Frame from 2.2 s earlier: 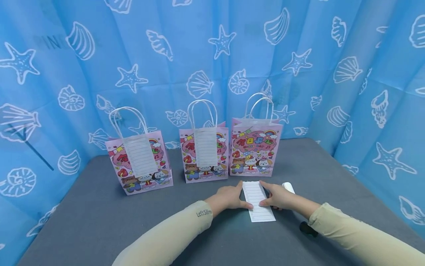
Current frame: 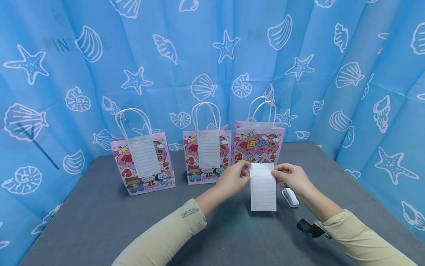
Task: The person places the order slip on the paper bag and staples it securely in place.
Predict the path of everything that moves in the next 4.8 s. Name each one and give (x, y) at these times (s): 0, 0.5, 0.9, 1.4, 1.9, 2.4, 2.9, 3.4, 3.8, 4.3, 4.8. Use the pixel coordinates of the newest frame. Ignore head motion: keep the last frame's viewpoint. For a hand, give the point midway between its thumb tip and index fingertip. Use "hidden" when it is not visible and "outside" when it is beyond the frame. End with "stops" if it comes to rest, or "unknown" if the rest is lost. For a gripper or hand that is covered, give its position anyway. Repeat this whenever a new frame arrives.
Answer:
white paper order slip: (263, 188) (264, 174) (263, 165) (262, 153) (260, 151) (258, 149) stops
left hand: (255, 172) (255, 158) (255, 142) (254, 128) (253, 124) (255, 130) stops
right hand: (276, 171) (278, 160) (277, 151) (276, 143) (275, 138) (273, 137) (277, 127) (276, 129) (276, 127) (292, 141) (295, 172)

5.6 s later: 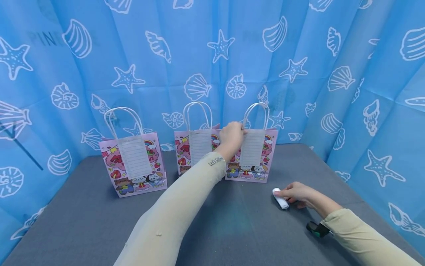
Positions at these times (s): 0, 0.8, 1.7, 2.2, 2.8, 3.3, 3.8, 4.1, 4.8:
small white stapler: (281, 198) (282, 190) (286, 163) (281, 157) (278, 150) (279, 149) (275, 147) (275, 136) (257, 127)
right hand: (285, 193) (282, 187) (284, 158) (282, 151) (284, 142) (286, 140) (275, 141) (274, 135) (258, 128)

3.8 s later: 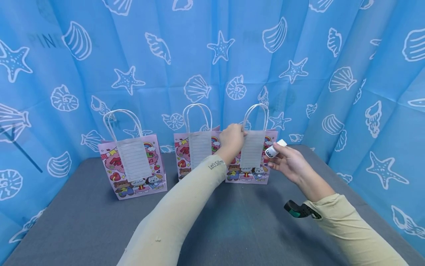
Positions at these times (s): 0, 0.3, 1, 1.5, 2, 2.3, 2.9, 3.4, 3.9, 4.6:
small white stapler: (276, 149) (275, 137) (257, 128) (253, 132) (254, 132) (255, 132) (253, 132) (255, 131) (255, 132) (272, 117)
right hand: (276, 143) (274, 136) (259, 130) (253, 130) (255, 134) (255, 134) (253, 133) (254, 133) (254, 133) (271, 116)

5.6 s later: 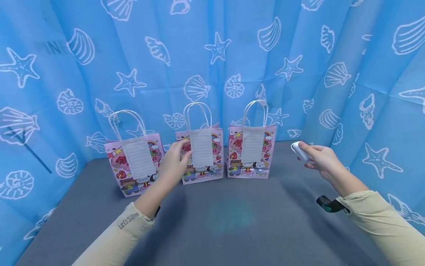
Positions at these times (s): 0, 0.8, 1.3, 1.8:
small white stapler: (300, 151) (301, 174) (299, 186) (299, 189)
left hand: (195, 145) (162, 165) (151, 176) (146, 183)
right hand: (305, 146) (309, 167) (305, 179) (296, 167)

